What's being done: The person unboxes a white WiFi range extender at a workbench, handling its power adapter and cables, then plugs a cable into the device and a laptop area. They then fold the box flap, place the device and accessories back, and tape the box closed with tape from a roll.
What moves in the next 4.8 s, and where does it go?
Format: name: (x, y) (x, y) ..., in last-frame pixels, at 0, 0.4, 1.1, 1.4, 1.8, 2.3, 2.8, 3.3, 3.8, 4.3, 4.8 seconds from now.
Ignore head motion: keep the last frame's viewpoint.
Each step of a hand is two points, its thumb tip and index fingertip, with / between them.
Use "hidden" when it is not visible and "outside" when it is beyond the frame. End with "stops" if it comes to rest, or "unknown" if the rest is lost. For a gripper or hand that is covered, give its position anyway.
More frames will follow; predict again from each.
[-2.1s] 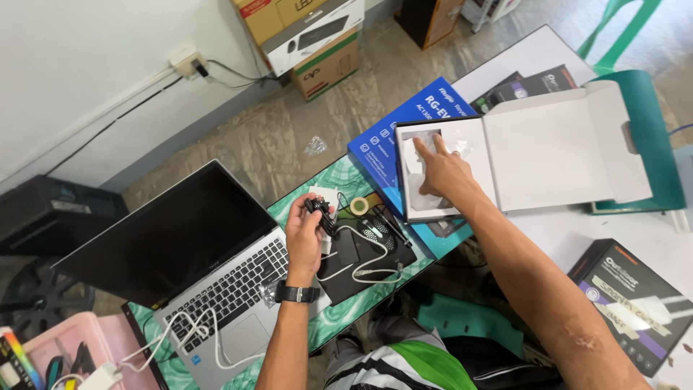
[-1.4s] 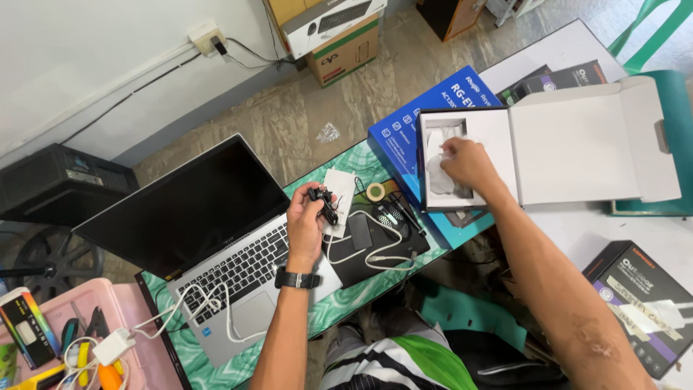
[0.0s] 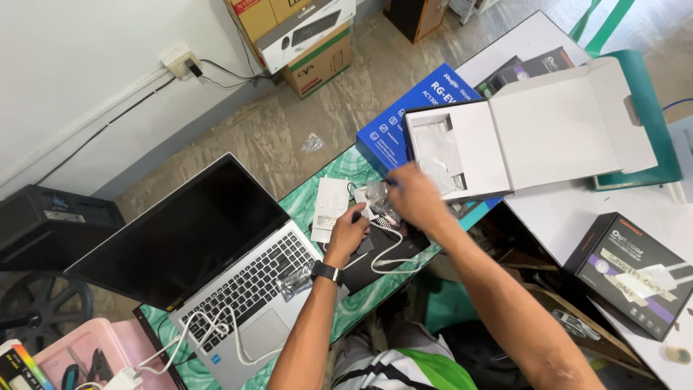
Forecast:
bundled black power cord: (356, 217) (346, 210) (355, 200) (357, 195) (373, 207) (346, 188) (303, 192) (234, 249) (312, 269) (314, 261) (348, 243)
white cardboard box insert: (459, 151) (459, 151) (459, 151) (459, 153) (471, 139) (603, 126) (429, 166) (314, 239) (314, 225) (311, 235) (311, 235)
small clear plastic bag: (377, 196) (402, 208) stops
frosted plastic sleeve: (435, 158) (434, 152) (386, 183) (349, 183) stops
left hand: (366, 219)/(366, 205) (359, 211)/(358, 198) (373, 199)/(367, 192) (376, 191)/(361, 179) (393, 220)/(375, 186) (366, 184)/(336, 173) (317, 180)/(304, 171) (253, 237)/(232, 225) (317, 274)/(321, 245) (321, 269)/(322, 251) (361, 247)/(354, 227)
right hand: (393, 188)/(390, 173) (428, 174)/(433, 154) (396, 182)/(404, 166) (421, 188)/(427, 186) (455, 163)/(461, 159) (552, 179)/(563, 179) (404, 240)/(411, 234) (318, 294)/(322, 291) (326, 267)/(327, 260) (360, 256)/(378, 238) (365, 255)/(381, 237)

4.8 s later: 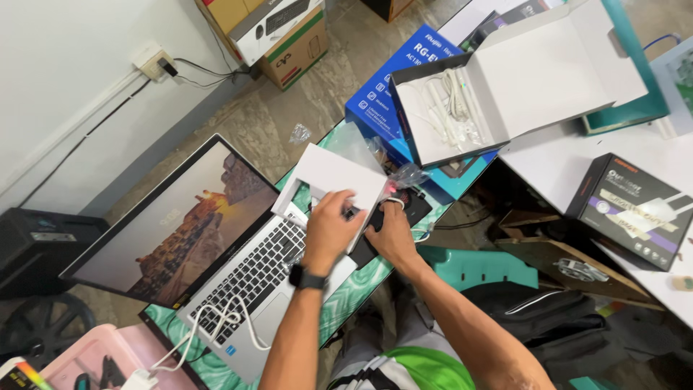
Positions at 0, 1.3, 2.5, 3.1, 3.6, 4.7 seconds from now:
bundled black power cord: (351, 211) (356, 187) (340, 187) (334, 182) (347, 168) hidden
small clear plastic bag: (406, 177) (378, 186) (367, 209) (366, 225) (380, 199) (479, 112)
black power adapter: hidden (408, 166) (381, 182) (368, 175) (379, 207) (484, 109)
left hand: (364, 214)/(355, 194) (377, 196)/(373, 167) (373, 193)/(363, 170) (361, 187)/(354, 143) (375, 159)/(368, 168) (440, 120)/(417, 107)
right hand: (369, 227)/(383, 207) (431, 146)/(420, 151) (377, 153)/(399, 143) (377, 198)/(372, 147) (383, 187)/(383, 153) (471, 121)/(493, 99)

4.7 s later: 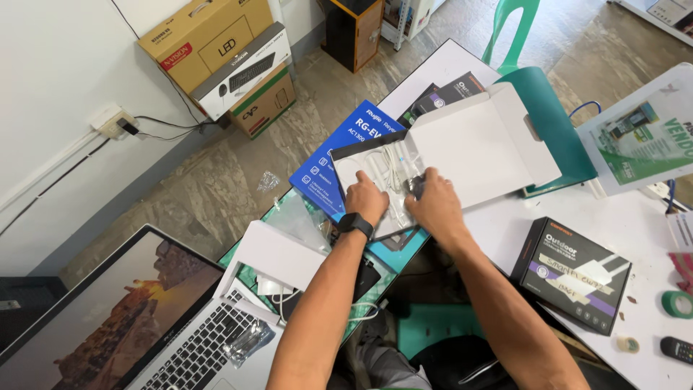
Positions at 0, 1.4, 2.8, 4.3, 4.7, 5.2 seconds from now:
small clear plastic bag: (416, 187) (422, 183) (424, 193) hidden hidden (427, 205)
black power adapter: (417, 188) (423, 184) (425, 194) hidden hidden (427, 206)
left hand: (382, 191)/(360, 178) (399, 179)/(385, 180) (390, 164)/(378, 171) (404, 182)/(394, 181) (385, 176)/(387, 180) (307, 206)/(308, 202)
right hand: (407, 197)/(427, 175) (415, 194)/(436, 170) (418, 196)/(426, 181) (413, 172)/(418, 165) (406, 188)/(402, 173) (334, 221)/(334, 216)

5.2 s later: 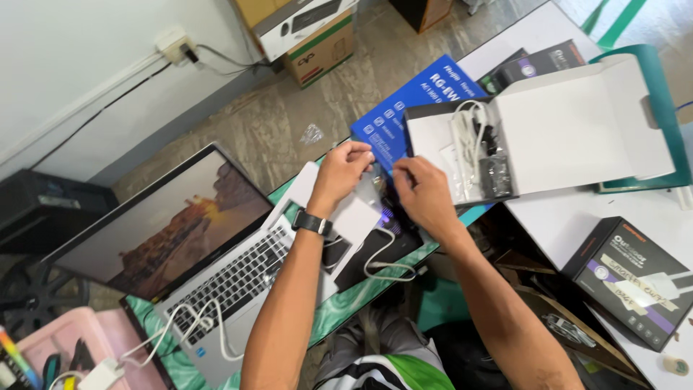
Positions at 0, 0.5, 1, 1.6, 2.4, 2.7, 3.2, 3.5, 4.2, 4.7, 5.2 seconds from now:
white cardboard box insert: (330, 219) (323, 219) (345, 167) (381, 150) (329, 198) stops
small clear packet of hardware: (272, 275) (272, 275) (272, 275) (272, 275) (302, 274) (298, 269) (376, 187) (504, 149) (497, 129) (495, 134) (491, 122)
left hand: (370, 155)/(370, 151) (302, 194)/(302, 187) (252, 164)/(257, 158) (311, 211)/(310, 203) (290, 268)/(303, 255) (300, 277)/(299, 263) (377, 183)/(373, 168) (458, 154)/(448, 137) (474, 140)/(463, 113) (471, 137)/(456, 112) (400, 138)/(406, 132)
right hand: (398, 174)/(398, 169) (343, 238)/(358, 198) (374, 197)/(403, 165) (399, 190)/(430, 168) (347, 223)/(377, 198) (346, 228)/(373, 205) (383, 204)/(387, 194) (498, 164)/(512, 157) (494, 134)/(500, 133) (515, 129)/(504, 123) (477, 136)/(475, 129)

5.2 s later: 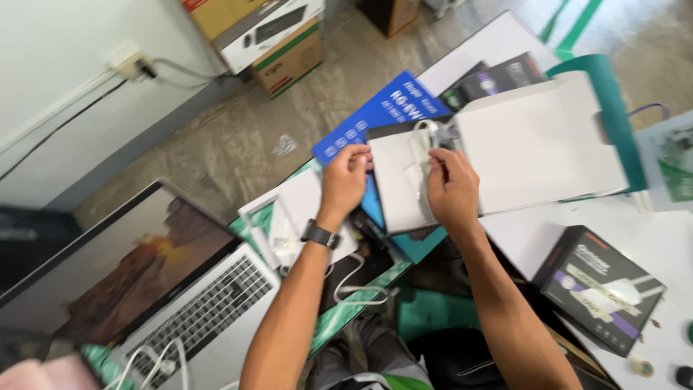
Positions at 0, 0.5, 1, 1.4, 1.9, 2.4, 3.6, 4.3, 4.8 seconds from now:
white cardboard box insert: (297, 220) (297, 225) (314, 191) (434, 163) (431, 171) (437, 169) (435, 173) (428, 173) (426, 173)
left hand: (361, 160)/(368, 153) (269, 222)/(252, 209) (273, 194)/(247, 166) (399, 158)/(380, 123) (397, 165)/(382, 134) (408, 149)/(407, 104) (412, 129)/(425, 116) (407, 143)/(431, 121) (437, 149)/(447, 121)
right hand: (435, 161)/(432, 153) (309, 246)/(333, 208) (335, 217)/(362, 175) (442, 187)/(478, 149) (440, 193)/(474, 155) (441, 189)/(469, 155) (437, 195)/(458, 163) (430, 196)/(453, 165) (431, 194)/(455, 164)

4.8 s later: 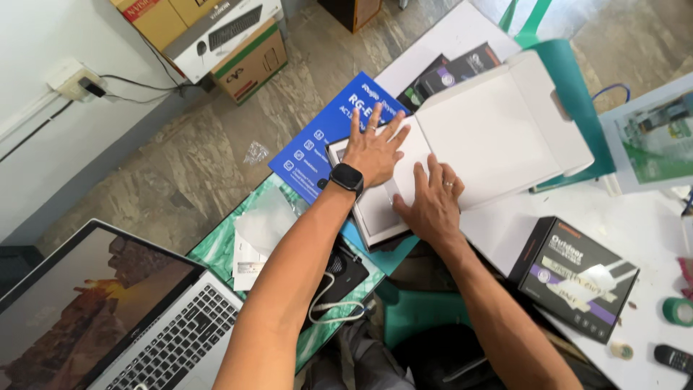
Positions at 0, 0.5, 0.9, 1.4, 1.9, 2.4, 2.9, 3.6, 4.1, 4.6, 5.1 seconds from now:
frosted plastic sleeve: (265, 221) (265, 221) (265, 221) (265, 221) (265, 221) (265, 221) (265, 221) (296, 234) (298, 283) (292, 296) (293, 288)
white WiFi range extender: (249, 258) (249, 258) (249, 258) (249, 258) (249, 258) (245, 276) (246, 270) (250, 255) (243, 240) (217, 247) (216, 246)
loose white network cable: (324, 301) (324, 301) (324, 301) (324, 301) (324, 301) (324, 301) (324, 301) (324, 301) (277, 301) (302, 273) (304, 271)
left hand: (400, 153)/(409, 123) (399, 157)/(404, 127) (390, 150)/(392, 130) (330, 171)/(334, 158) (302, 197)/(303, 183) (253, 230)/(250, 216) (246, 245)/(233, 224) (260, 257)/(231, 241) (257, 233)/(234, 232) (235, 234)/(214, 242) (230, 234)/(216, 242)
right hand: (399, 201)/(420, 167) (400, 195)/(411, 163) (410, 187)/(415, 164) (399, 196)/(409, 169) (400, 192)/(413, 162) (330, 223)/(331, 217) (311, 247)/(318, 242) (302, 272)/(301, 263) (280, 284)/(294, 280) (250, 290)/(242, 268) (255, 287)/(245, 265)

